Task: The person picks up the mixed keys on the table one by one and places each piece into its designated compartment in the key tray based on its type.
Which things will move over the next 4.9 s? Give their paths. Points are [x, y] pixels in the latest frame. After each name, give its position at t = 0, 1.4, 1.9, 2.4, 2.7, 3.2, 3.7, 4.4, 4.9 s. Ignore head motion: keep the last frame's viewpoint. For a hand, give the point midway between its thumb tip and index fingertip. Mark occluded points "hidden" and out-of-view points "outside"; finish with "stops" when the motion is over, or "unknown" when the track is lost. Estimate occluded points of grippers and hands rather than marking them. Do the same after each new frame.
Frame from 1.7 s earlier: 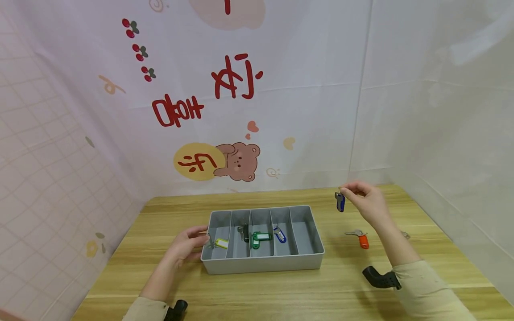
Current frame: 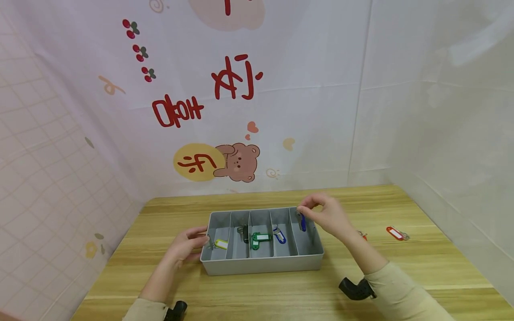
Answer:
key with blue tag: [303, 222] [290, 231] [282, 240] stops
right hand: [301, 211] [291, 222] [290, 218] [292, 215] [295, 214] [304, 211] [317, 210] [333, 214] [346, 217]

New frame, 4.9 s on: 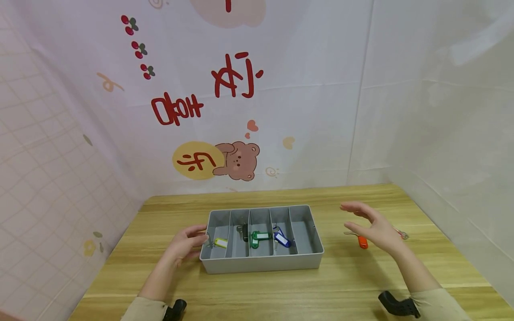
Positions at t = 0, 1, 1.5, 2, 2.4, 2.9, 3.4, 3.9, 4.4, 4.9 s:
right hand: [346, 216] [363, 218] [366, 222] [366, 227] [367, 228] [368, 231] [365, 233] stops

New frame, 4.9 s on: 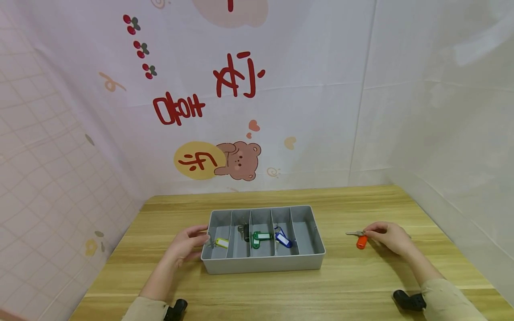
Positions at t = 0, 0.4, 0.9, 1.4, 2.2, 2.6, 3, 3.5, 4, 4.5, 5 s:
key with red tag: [361, 238] [362, 238] [365, 230] [360, 226] [348, 220] [340, 217] [330, 214] [319, 211] [311, 211] stops
right hand: [366, 235] [367, 231] [367, 225] [364, 220] [353, 213] [344, 209] [334, 206] [321, 204] [313, 204] [310, 204] [309, 205]

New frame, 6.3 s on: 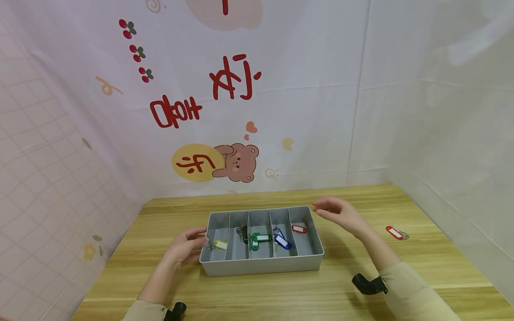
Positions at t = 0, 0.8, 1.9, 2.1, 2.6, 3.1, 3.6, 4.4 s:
right hand: [318, 210] [333, 214] [367, 219] [374, 220] [390, 219] [401, 222] [404, 226] [409, 232]

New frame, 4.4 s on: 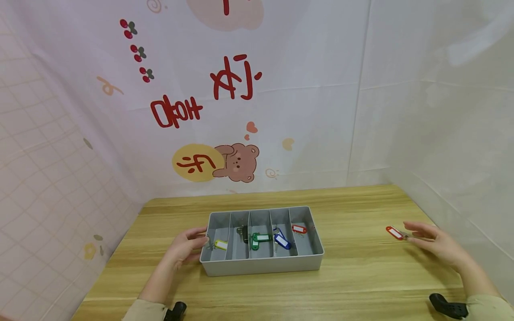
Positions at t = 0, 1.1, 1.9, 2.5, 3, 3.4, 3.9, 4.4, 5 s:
key with red tag: [396, 234] [396, 234] [395, 233] [395, 231] [390, 231] [383, 230] [371, 226] [358, 222] [345, 218]
right hand: [409, 232] [406, 237] [405, 238] [403, 234] [397, 228] [389, 226] [376, 220] [365, 216] [350, 211]

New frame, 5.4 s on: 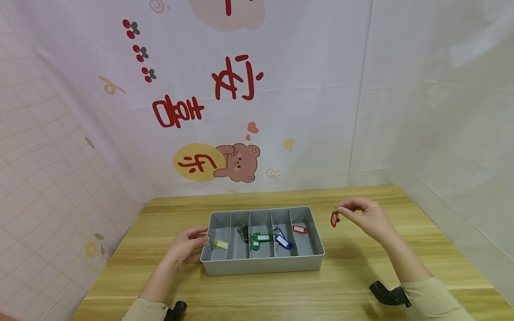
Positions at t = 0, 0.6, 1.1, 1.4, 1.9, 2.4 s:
key with red tag: [335, 218] [318, 225] [309, 229] [308, 229] [306, 231] [301, 233]
right hand: [339, 211] [321, 218] [312, 221] [310, 220] [308, 224] [308, 215]

